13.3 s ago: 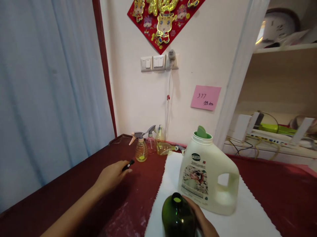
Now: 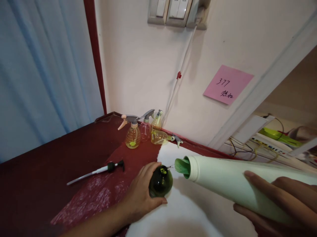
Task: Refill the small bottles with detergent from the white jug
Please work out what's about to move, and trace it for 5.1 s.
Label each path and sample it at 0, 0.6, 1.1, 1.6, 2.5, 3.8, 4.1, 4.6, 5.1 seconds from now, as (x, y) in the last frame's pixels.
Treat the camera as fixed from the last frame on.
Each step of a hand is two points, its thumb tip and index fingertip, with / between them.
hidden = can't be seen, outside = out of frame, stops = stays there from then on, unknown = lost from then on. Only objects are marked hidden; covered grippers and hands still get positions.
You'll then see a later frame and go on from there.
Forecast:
white detergent jug: hidden hidden (230, 186) (200, 151) (197, 150) stops
black pump head with white tube: (104, 169) (104, 169) (104, 169) (104, 169) (104, 169) (173, 154) (166, 166) (169, 170) (164, 170)
left hand: (164, 200)/(160, 165) (163, 200)/(160, 165) (162, 197)/(160, 164) (160, 190)/(156, 161) (149, 172)/(148, 150) (171, 153)/(167, 144) (166, 172)/(165, 162) (168, 176)/(165, 162) (167, 180)/(163, 159)

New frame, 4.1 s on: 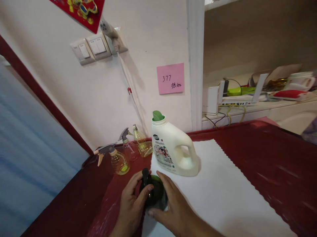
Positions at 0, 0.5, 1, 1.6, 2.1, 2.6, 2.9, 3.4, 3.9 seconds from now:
dark green round bottle: (156, 192) (151, 198) stops
black pump head with white tube: (146, 180) (144, 184) (141, 186) stops
left hand: (151, 184)/(149, 175) (153, 187)/(149, 175) (155, 191)/(147, 172) (155, 193)/(146, 173) (155, 189)/(148, 180) (155, 190)/(148, 176) (151, 187)/(151, 176) (155, 188)/(150, 176) (157, 188)/(149, 176)
right hand: (154, 214)/(157, 173) (150, 179)/(134, 179) (148, 178)/(135, 180) (148, 179)/(140, 178) (150, 179)/(143, 180) (149, 179)/(140, 179) (149, 179)/(143, 181) (150, 179)/(139, 178) (149, 178)/(138, 177)

